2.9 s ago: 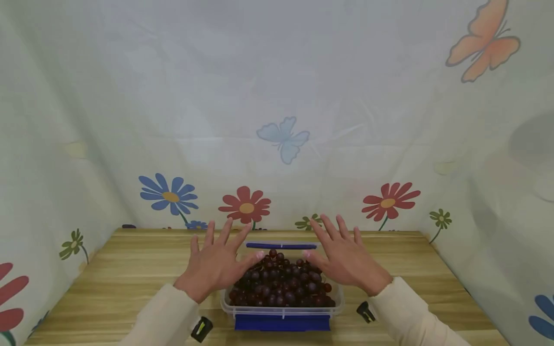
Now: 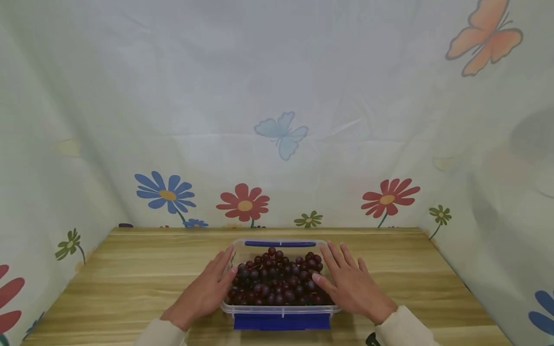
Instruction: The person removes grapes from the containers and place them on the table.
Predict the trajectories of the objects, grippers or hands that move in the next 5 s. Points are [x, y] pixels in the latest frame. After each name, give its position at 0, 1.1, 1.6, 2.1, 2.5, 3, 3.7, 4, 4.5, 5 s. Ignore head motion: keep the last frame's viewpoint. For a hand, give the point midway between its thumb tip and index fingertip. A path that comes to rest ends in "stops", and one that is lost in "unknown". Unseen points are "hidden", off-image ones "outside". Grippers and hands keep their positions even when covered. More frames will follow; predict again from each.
right hand: [311, 257] [311, 257] [305, 255] [293, 255] unknown

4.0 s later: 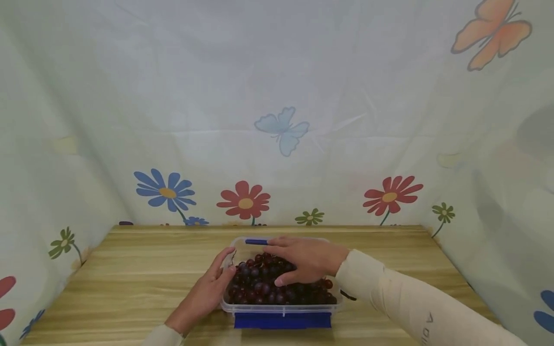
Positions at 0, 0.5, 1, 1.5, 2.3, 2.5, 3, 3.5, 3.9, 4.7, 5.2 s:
dark purple grape bunch: [271, 270] [271, 270] [271, 270] [271, 270] [271, 270] [271, 270] [251, 265] [253, 267] [252, 269] stops
right hand: [264, 263] [257, 263] [252, 263] [251, 265] [249, 266] [248, 268] [246, 271] [247, 271] [248, 272] [253, 269] [255, 270]

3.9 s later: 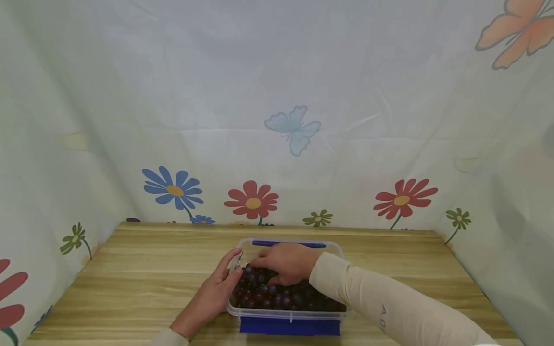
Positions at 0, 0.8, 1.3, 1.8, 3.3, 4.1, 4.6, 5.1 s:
dark purple grape bunch: [266, 276] [267, 281] [266, 280] [266, 275] [269, 273] [271, 277] [273, 275] [276, 270]
right hand: [254, 274] [260, 270] [262, 272] [263, 266] [265, 263] [263, 272] [266, 267] [268, 253]

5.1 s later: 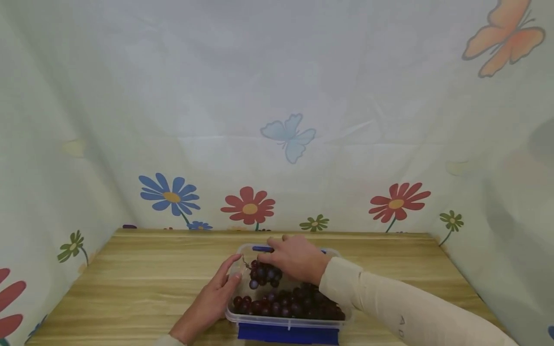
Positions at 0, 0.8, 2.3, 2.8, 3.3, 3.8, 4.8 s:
dark purple grape bunch: [272, 274] [284, 261] [323, 269] [328, 269] [340, 260] [356, 253] [373, 265]
right hand: [264, 258] [278, 244] [317, 253] [321, 254] [335, 251] [349, 245] [367, 256]

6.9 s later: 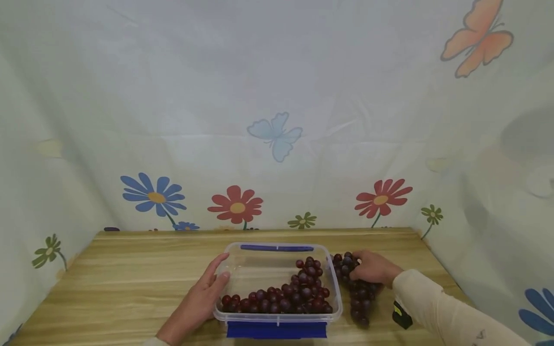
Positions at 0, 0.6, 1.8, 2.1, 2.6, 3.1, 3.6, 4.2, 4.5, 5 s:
dark purple grape bunch: [357, 284] [359, 290] [354, 268] stops
right hand: [344, 266] [345, 268] [331, 254] [330, 250] [326, 248] [321, 248] [307, 254] [283, 268] [275, 272] [262, 277]

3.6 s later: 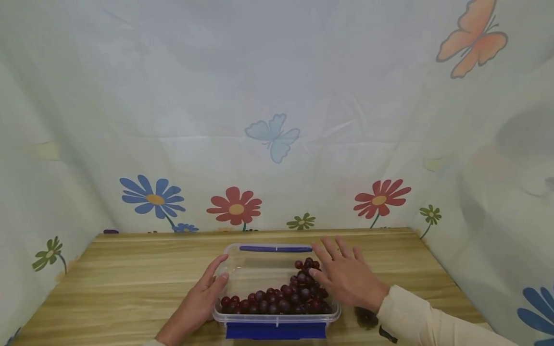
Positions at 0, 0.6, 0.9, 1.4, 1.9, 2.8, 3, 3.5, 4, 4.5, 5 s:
dark red grape bunch: [261, 304] [261, 304] [261, 304] [261, 304] [261, 304] [261, 304] [255, 304] [254, 305] [252, 304] [249, 299] [249, 294]
right hand: [306, 255] [282, 269] [274, 273] [261, 278] [249, 288] [245, 299] [245, 305] [246, 308] [247, 310] [246, 301] [248, 296]

